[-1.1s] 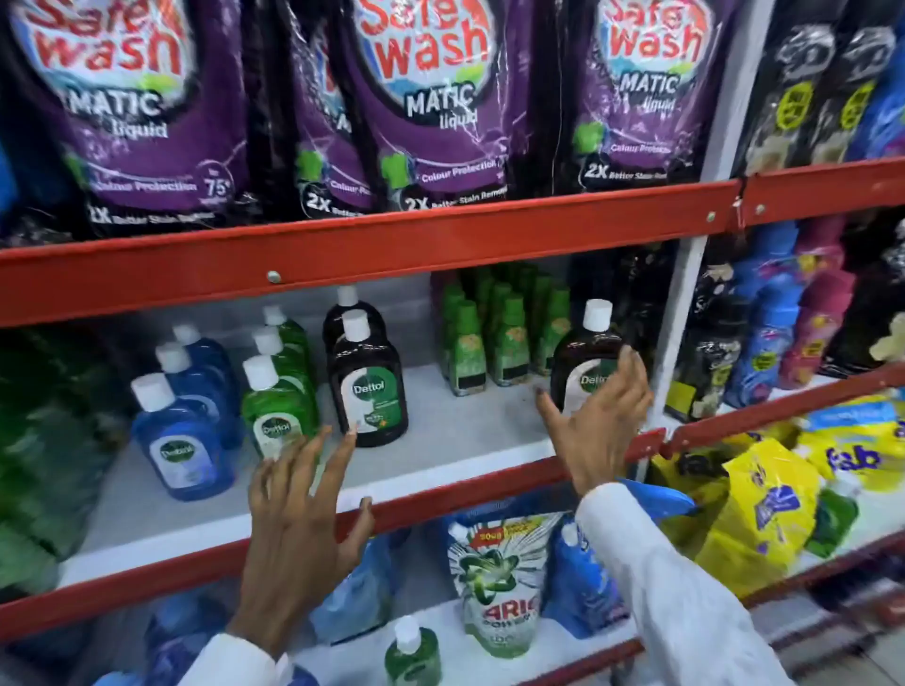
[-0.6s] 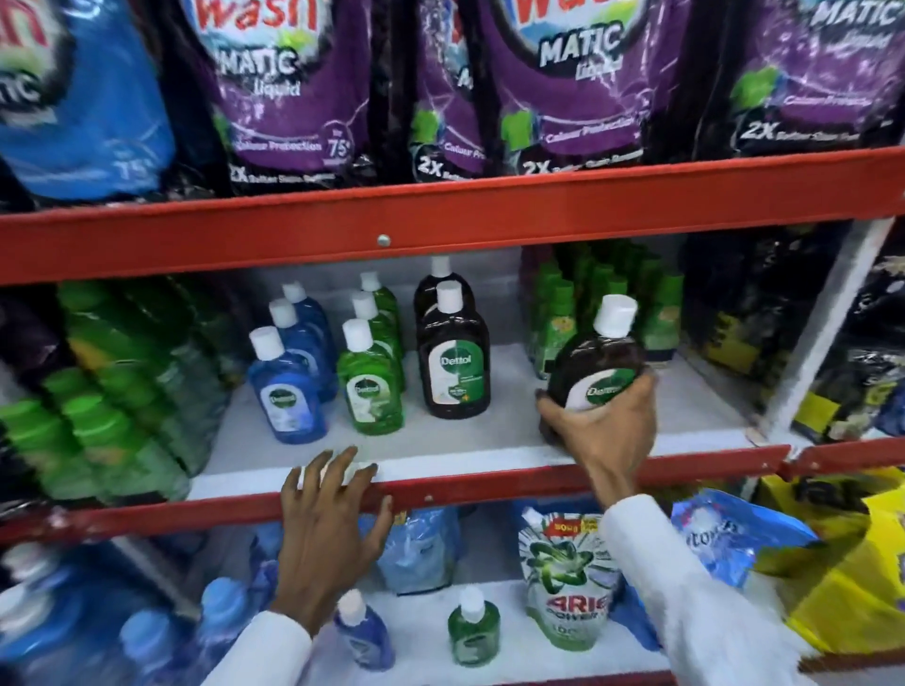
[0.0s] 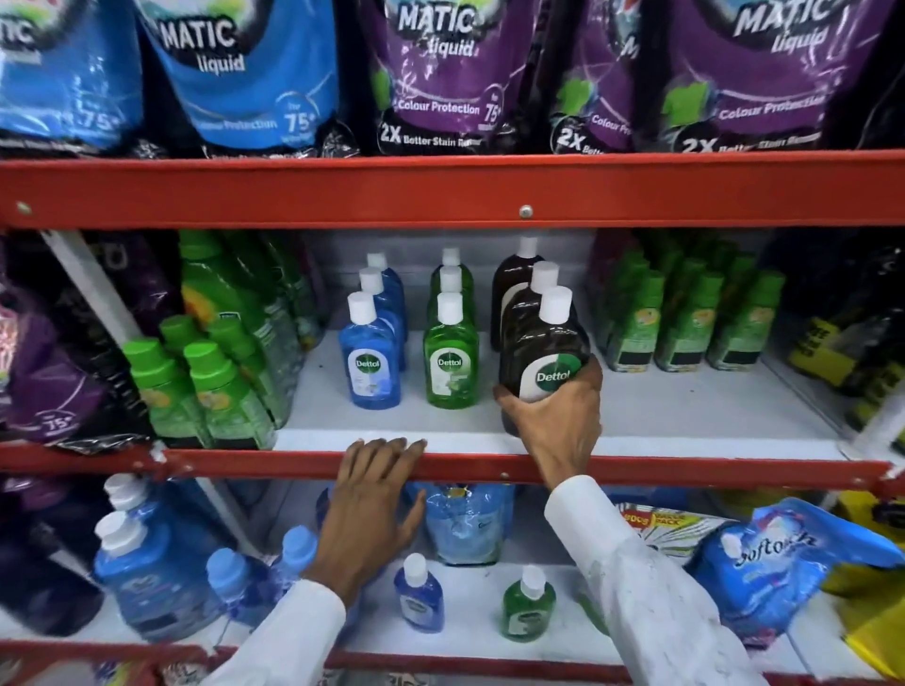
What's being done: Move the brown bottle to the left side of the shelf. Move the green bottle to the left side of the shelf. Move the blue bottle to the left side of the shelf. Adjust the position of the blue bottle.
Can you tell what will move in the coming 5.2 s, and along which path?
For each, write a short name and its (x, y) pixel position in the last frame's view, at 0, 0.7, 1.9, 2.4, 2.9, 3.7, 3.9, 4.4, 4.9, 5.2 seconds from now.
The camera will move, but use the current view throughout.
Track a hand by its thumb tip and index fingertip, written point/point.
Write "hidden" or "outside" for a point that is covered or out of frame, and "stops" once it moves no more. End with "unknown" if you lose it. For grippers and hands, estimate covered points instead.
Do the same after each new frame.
green Dettol bottle: (527, 607) (527, 607) (441, 389) stops
blue Dettol bottle: (419, 595) (419, 595) (419, 595) (419, 595) (415, 587) (350, 395) (349, 391) (347, 389) (365, 388) (364, 389)
left hand: (424, 492)/(420, 446) (412, 509)/(417, 443) (356, 514)/(379, 444) (338, 514)/(360, 447) (332, 515)/(354, 448) (312, 510)/(330, 450) (312, 510)/(329, 447) (334, 423)/(309, 377) (356, 426)/(345, 402) (352, 424)/(338, 399)
right hand: (491, 385)/(581, 357) (482, 609)/(556, 577) (408, 384)/(474, 373) (444, 546)/(491, 504) (403, 593)/(418, 569) (327, 392)/(353, 357) (331, 389)/(357, 340) (362, 425)/(378, 387) (390, 424)/(393, 409) (390, 422)/(395, 407)

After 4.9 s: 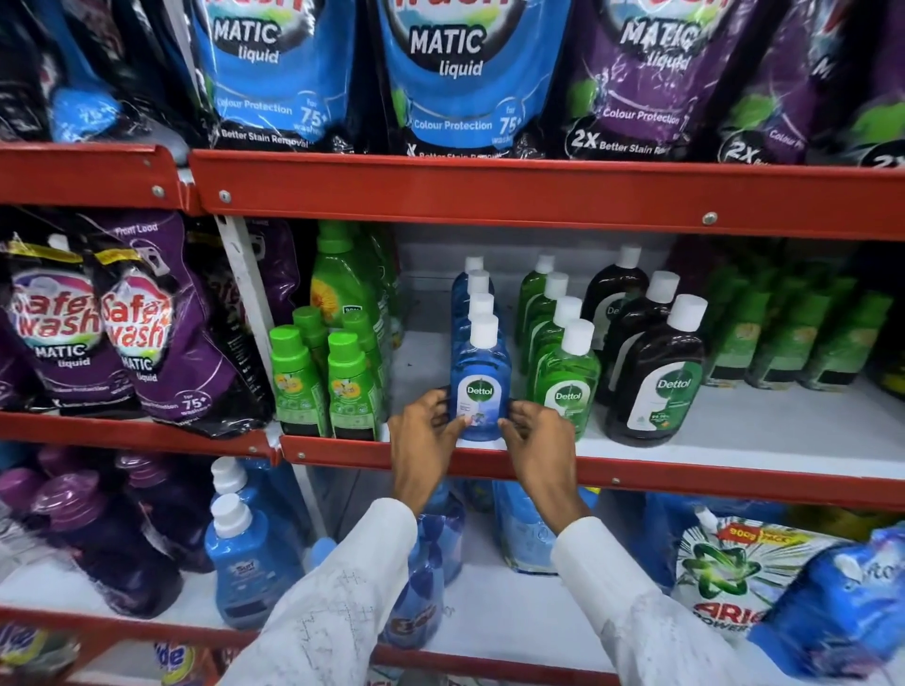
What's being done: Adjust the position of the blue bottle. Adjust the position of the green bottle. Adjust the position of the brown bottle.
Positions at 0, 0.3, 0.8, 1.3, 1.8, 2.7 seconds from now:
left hand: (468, 423)/(456, 399) (464, 421)/(449, 396) (452, 418)/(436, 396) (538, 423)/(533, 408) (534, 417)/(530, 403) (631, 415)/(619, 409)
right hand: (503, 422)/(504, 408) (503, 421)/(505, 406) (532, 423)/(536, 416) (594, 422)/(586, 413) (592, 421)/(591, 410) (692, 421)/(687, 400)

